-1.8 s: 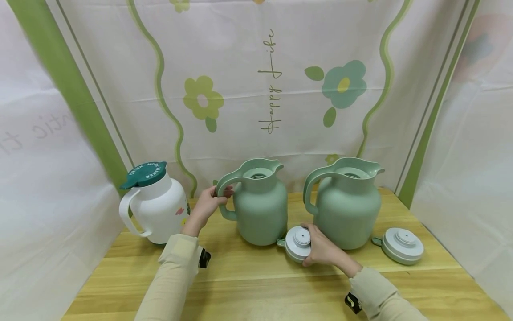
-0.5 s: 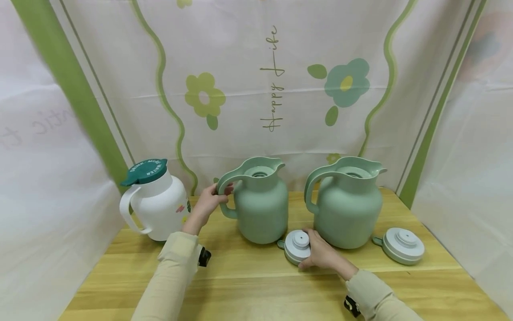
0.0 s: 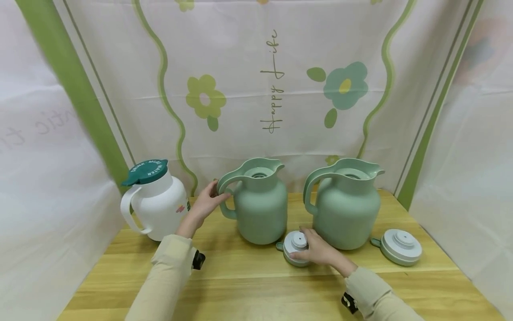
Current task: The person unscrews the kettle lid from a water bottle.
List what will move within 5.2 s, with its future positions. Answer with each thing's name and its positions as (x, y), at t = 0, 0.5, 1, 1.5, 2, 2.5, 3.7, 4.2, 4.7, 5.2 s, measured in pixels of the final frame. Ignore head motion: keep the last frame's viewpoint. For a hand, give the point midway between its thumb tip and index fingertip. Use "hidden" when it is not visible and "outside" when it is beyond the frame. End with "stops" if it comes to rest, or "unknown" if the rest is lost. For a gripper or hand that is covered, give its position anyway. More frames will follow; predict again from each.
white kettle with colorful prints: (163, 208) (163, 208) (163, 208) (163, 208) (164, 209) hidden (177, 216) (182, 220) (187, 224) (192, 228)
dark teal kettle lid with white lettering: (147, 171) (147, 171) (147, 171) (147, 171) (149, 170) hidden (162, 177) (168, 179) (174, 183) (179, 185)
left hand: (224, 187) (195, 181) (125, 178) (125, 196) (128, 203) unknown
right hand: (297, 243) (290, 220) (281, 208) (271, 195) (252, 188) (233, 191) (201, 184) (196, 182) (193, 185) (186, 188)

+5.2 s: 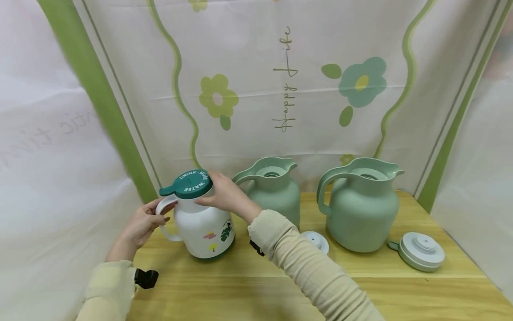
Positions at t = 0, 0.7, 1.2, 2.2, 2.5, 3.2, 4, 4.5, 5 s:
right hand: (199, 186) (193, 189) (195, 190) (190, 185) stops

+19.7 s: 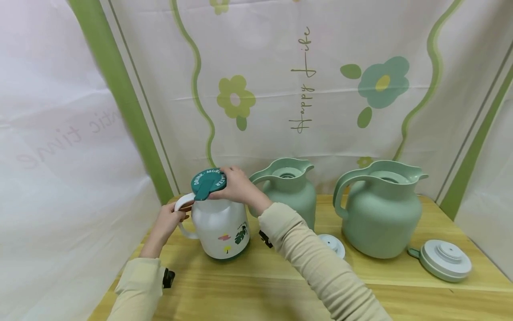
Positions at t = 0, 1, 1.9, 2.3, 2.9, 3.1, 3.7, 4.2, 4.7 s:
dark teal kettle lid with white lettering: (208, 182) (205, 181) (206, 169) (214, 165) (230, 173) (233, 182) (241, 205) (255, 220) (261, 237)
right hand: (213, 183) (205, 183) (207, 170) (214, 163) (229, 171) (229, 176) (238, 199) (254, 219) (257, 235)

